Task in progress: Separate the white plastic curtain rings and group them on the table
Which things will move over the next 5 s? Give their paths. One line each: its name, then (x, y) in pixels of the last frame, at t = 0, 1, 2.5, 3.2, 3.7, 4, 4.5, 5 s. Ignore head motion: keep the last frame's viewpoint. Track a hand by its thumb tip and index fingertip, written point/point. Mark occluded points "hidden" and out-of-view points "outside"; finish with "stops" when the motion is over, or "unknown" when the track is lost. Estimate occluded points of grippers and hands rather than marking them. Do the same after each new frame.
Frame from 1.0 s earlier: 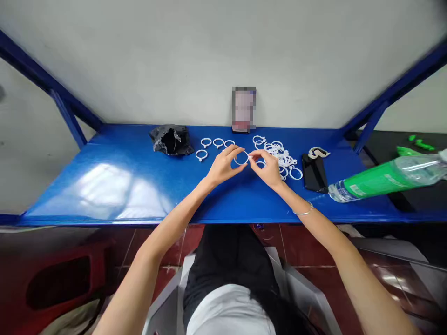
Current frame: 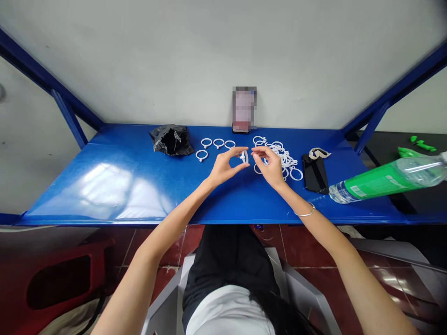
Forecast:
white plastic curtain ring: (244, 157) (247, 153) (248, 154) (248, 154) (247, 155) (246, 158) (247, 162) (224, 159)
left hand: (251, 165)/(249, 149) (249, 161)/(246, 147) (240, 154)/(243, 155) (245, 156)/(243, 154) (246, 159)/(245, 156) (243, 160)/(243, 162) (248, 169)/(251, 161) (226, 159)/(223, 164)

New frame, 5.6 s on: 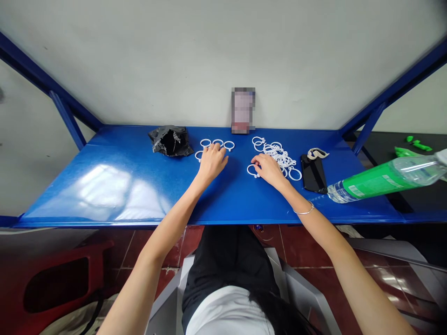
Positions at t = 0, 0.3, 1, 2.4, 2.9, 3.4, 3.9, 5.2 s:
white plastic curtain ring: (253, 169) (248, 169) (238, 167) (240, 158) stops
left hand: (226, 156)/(225, 155) (242, 173)/(247, 167) (236, 160)/(235, 164) (245, 164)/(243, 149) stops
right hand: (255, 164)/(250, 165) (251, 163)/(247, 164) (244, 167)/(239, 160) (249, 158)/(247, 156) stops

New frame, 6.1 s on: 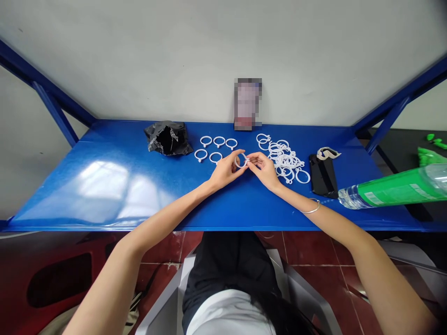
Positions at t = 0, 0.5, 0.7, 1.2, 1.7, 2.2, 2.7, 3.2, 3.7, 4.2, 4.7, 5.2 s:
left hand: (247, 166)/(245, 153) (248, 165)/(245, 149) (248, 164)/(244, 148) (249, 165)/(244, 151) (249, 166)/(244, 152) (248, 167)/(246, 155) (247, 167)/(245, 156) (248, 168)/(244, 160) (251, 169)/(248, 160) (252, 172)/(245, 164) stops
right hand: (245, 161)/(246, 158) (246, 160)/(246, 158) (247, 159)/(247, 157) (248, 159)/(247, 157) (248, 160)/(247, 159) (246, 161)/(246, 160) (247, 160)/(246, 161) (246, 161)/(246, 162) (247, 161)/(248, 163) (245, 163)/(246, 164) stops

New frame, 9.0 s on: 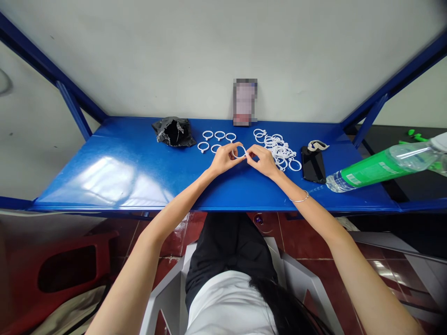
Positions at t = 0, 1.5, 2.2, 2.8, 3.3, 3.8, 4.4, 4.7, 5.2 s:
white plastic curtain ring: (240, 151) (238, 149) (242, 155) (253, 157) (248, 156) (243, 155) (242, 150) stops
left hand: (248, 157)/(243, 147) (247, 155)/(243, 142) (247, 149)/(247, 160) (253, 157)/(249, 167) (248, 152)/(245, 159) (246, 149)/(244, 157) (248, 156)/(246, 142) stops
right hand: (247, 154)/(246, 157) (249, 152)/(245, 154) (248, 152)/(241, 150) (253, 153)/(249, 154) (248, 152)/(243, 151) (248, 149)/(249, 151) (250, 148)/(249, 148) (250, 149)/(246, 148) (249, 150)/(249, 152)

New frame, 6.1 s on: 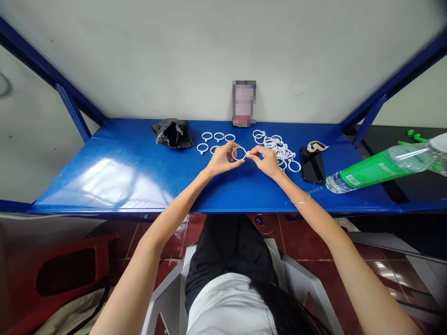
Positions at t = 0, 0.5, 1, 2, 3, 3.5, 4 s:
left hand: (246, 161)/(240, 151) (247, 158)/(241, 152) (244, 150)/(239, 161) (243, 147)/(235, 166) (250, 159)/(245, 143) (250, 160)/(245, 147) (249, 158)/(244, 147)

